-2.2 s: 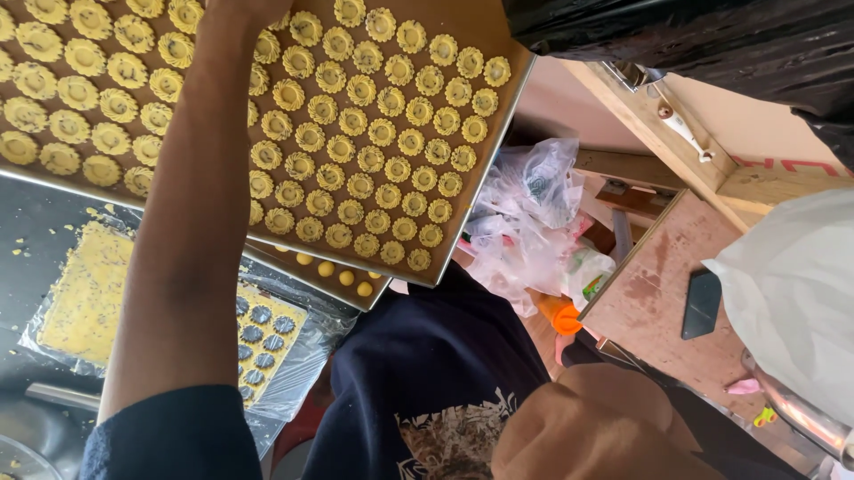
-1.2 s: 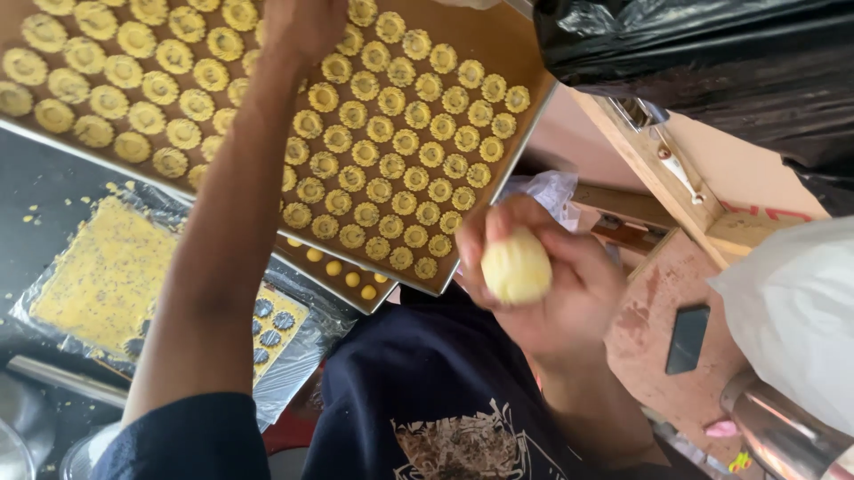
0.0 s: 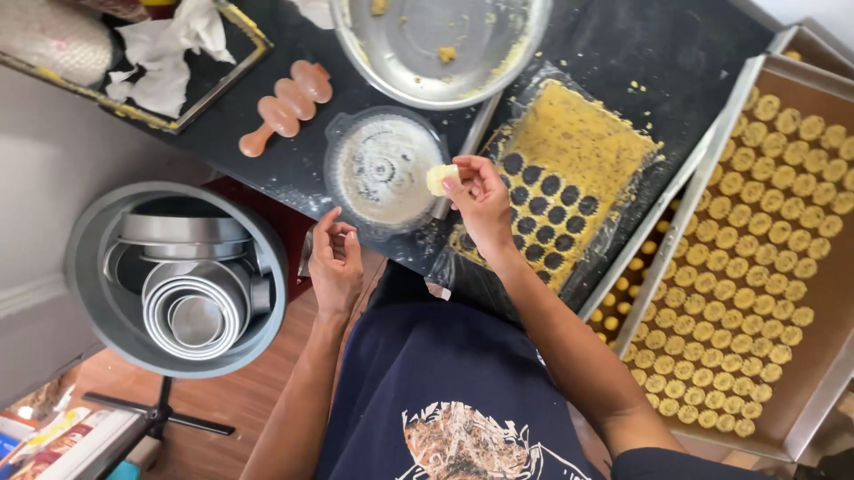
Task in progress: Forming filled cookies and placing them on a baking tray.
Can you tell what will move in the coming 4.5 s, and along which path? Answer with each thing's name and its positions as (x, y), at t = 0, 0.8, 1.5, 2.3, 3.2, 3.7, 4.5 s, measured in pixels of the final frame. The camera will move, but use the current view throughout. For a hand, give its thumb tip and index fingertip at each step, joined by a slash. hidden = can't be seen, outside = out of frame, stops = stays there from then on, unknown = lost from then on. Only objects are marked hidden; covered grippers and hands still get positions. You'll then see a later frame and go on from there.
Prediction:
pale yellow plunger cookie cutter: (442, 179) (386, 157) (383, 160) (434, 161) (428, 163) (427, 191) (558, 185)
clear plastic flour container: (387, 169) (387, 169) (387, 169) (387, 169) (387, 169) (405, 169) (394, 162)
left hand: (353, 233)/(339, 209) (315, 219)/(300, 196) (322, 214)/(313, 193) (387, 191)/(375, 169) (395, 197)/(376, 157) (365, 191)/(346, 160) (343, 174)/(330, 155)
right hand: (448, 179)/(454, 163) (379, 172)/(383, 144) (378, 178)/(378, 140) (429, 164)/(447, 139) (422, 167)/(448, 153) (425, 206)/(422, 175) (578, 184)/(555, 174)

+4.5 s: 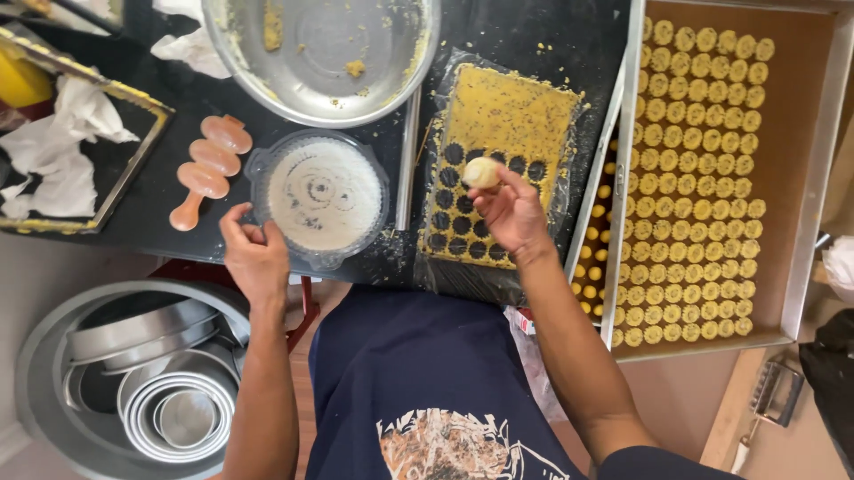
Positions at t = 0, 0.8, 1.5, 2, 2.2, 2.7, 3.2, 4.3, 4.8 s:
pale yellow plunger cookie cutter: (482, 172) (473, 126) (469, 130) (468, 129) (466, 130) (465, 131) (469, 129) (472, 120) (474, 117)
left hand: (271, 224)/(251, 208) (411, 190)/(410, 169) (415, 188)/(415, 167) (422, 186)/(423, 165) (422, 185)/(423, 165) (418, 182)/(422, 166) (413, 181)/(417, 166) (481, 117)/(465, 110) (483, 116)/(464, 117)
right hand: (498, 166)/(475, 162) (471, 139)/(472, 103) (475, 141)/(473, 106) (462, 147)/(474, 112) (462, 145)/(474, 116) (460, 143)/(471, 116) (462, 140)/(473, 118) (468, 123)/(477, 110) (467, 123)/(477, 109)

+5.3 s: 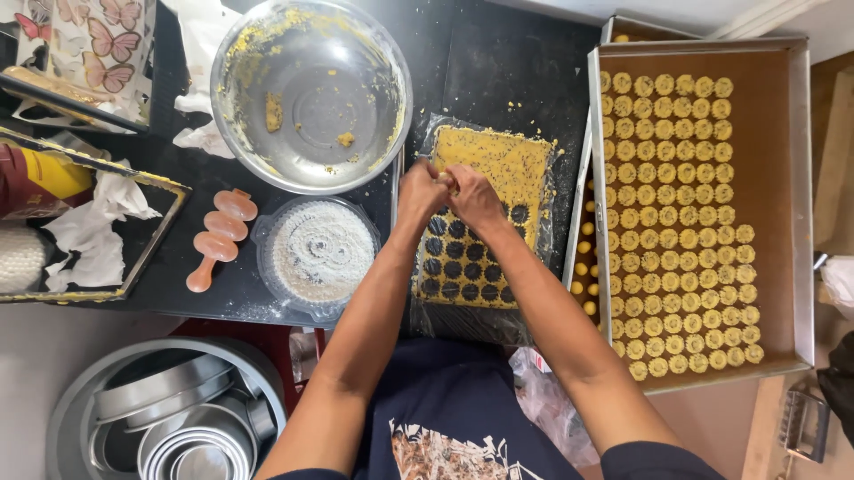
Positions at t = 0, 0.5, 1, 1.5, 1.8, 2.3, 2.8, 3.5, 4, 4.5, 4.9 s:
pale yellow plunger cookie cutter: (444, 177) (442, 186) (443, 185) (458, 179) (459, 215) (469, 229) (473, 230) (471, 232) (474, 232) (468, 234) (465, 235)
round fluted yellow cookie: hidden hidden hidden hidden (452, 218) (461, 232) (462, 235) (456, 237) (456, 237) (450, 237) (447, 237)
left hand: (450, 177)/(434, 178) (422, 208)/(417, 196) (419, 212)/(418, 195) (426, 215)/(421, 197) (461, 245)/(439, 197) (472, 250)/(456, 216) (475, 251)/(460, 218) (472, 254)/(459, 220) (466, 259)/(459, 220) (455, 254)/(453, 228) (450, 252)/(449, 233)
right hand: (441, 180)/(449, 173) (434, 193)/(445, 172) (435, 194)/(445, 176) (456, 186)/(457, 178) (476, 218)/(459, 197) (489, 226)/(470, 220) (490, 230)/(487, 227) (487, 232)/(486, 231) (478, 236)/(484, 228) (470, 242)/(478, 235) (465, 247)/(477, 239)

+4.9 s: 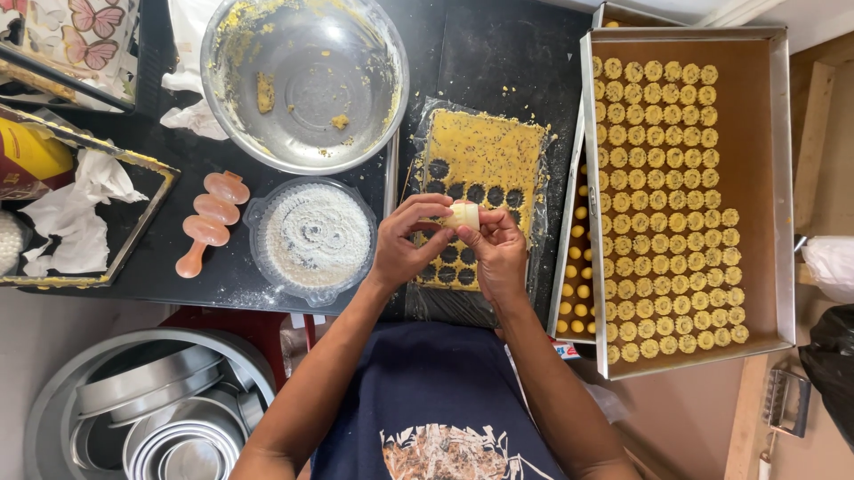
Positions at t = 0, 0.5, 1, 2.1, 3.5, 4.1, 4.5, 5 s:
pale yellow plunger cookie cutter: (464, 216) (464, 217) (462, 218) (458, 223) (455, 227) (476, 227) (516, 233) (639, 310)
round fluted yellow cookie: (447, 217) (446, 219) (442, 218) (440, 222) (435, 226) (424, 218) (465, 222) (633, 211)
left hand: (451, 232)/(450, 212) (447, 229)/(448, 214) (446, 228)/(446, 204) (440, 230)/(442, 210) (436, 237)/(436, 215) (408, 215)/(425, 198) (469, 221)/(472, 207) (633, 209)/(642, 196)
right hand: (465, 229)/(477, 220) (465, 229)/(477, 219) (467, 223)/(478, 202) (457, 234)/(463, 207) (456, 235)/(460, 210) (495, 220)/(480, 207) (538, 229)/(517, 216) (659, 314)/(643, 296)

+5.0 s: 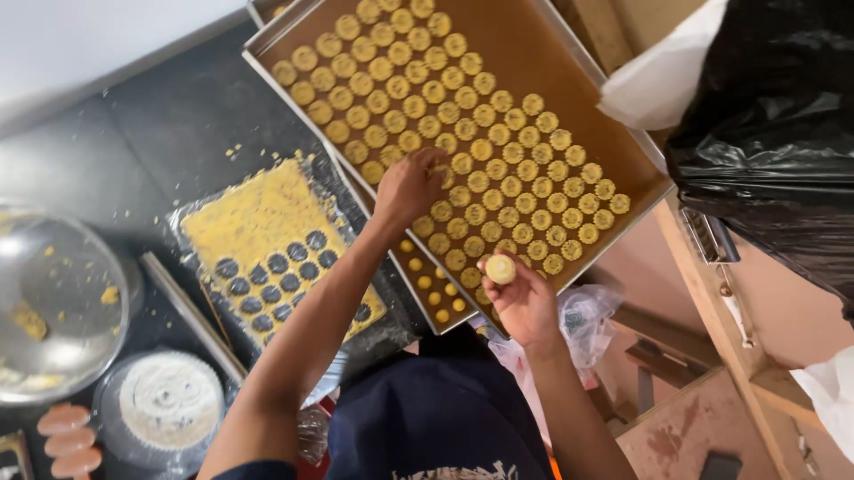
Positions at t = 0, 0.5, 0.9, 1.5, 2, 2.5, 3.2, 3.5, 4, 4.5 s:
pale yellow plunger cookie cutter: (500, 269) (559, 296) (557, 295) (551, 293) (527, 256) (400, 246) (253, 271) (260, 269) stops
round fluted yellow cookie: (444, 173) (508, 93) (500, 103) (497, 104) (524, 123) stops
left hand: (442, 172)/(444, 152) (502, 90)/(516, 83) (490, 89)/(503, 87) (488, 90)/(503, 91) (460, 102)/(471, 85) (256, 317)/(251, 302) (263, 361)/(238, 344) (262, 359)/(240, 343) (265, 356)/(246, 339) (267, 355)/(249, 337)
right hand: (520, 263)/(498, 252) (580, 295)/(561, 281) (577, 294)/(559, 280) (571, 291)/(554, 277) (551, 256)/(527, 240) (414, 238)/(399, 238) (264, 277)/(238, 261) (273, 276)/(247, 261) (269, 280)/(253, 262) (288, 264)/(251, 258)

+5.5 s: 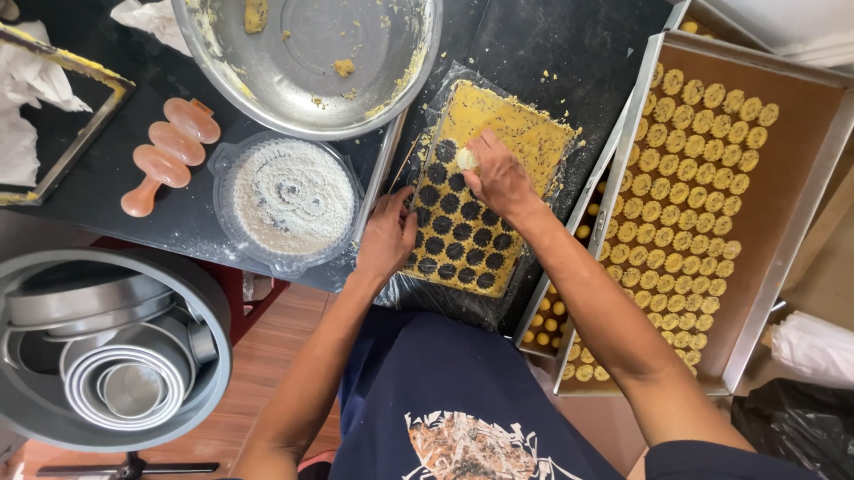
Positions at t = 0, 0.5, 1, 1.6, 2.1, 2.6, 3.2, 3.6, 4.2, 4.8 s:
pale yellow plunger cookie cutter: (467, 159) (464, 158) (465, 156) (465, 158) (470, 153) (504, 172) (559, 215) (592, 230) (595, 237) (600, 241)
round fluted yellow cookie: hidden hidden hidden hidden hidden hidden (554, 216) (580, 232) (583, 238) (591, 249)
left hand: (410, 214)/(408, 188) (410, 213)/(407, 185) (408, 214)/(405, 183) (406, 213)/(405, 185) (413, 218)/(411, 188) (483, 205)/(474, 153) (567, 240)/(573, 197) (597, 261)/(611, 218) (599, 270)/(612, 226) (602, 284)/(623, 248)
right hand: (466, 172)/(470, 145) (463, 170)/(466, 146) (467, 157)/(479, 137) (465, 154)/(480, 154) (461, 160)/(478, 147) (525, 167)/(506, 158) (582, 218)/(573, 210) (606, 238)/(608, 232) (609, 244)/(615, 241) (607, 249)/(612, 234)

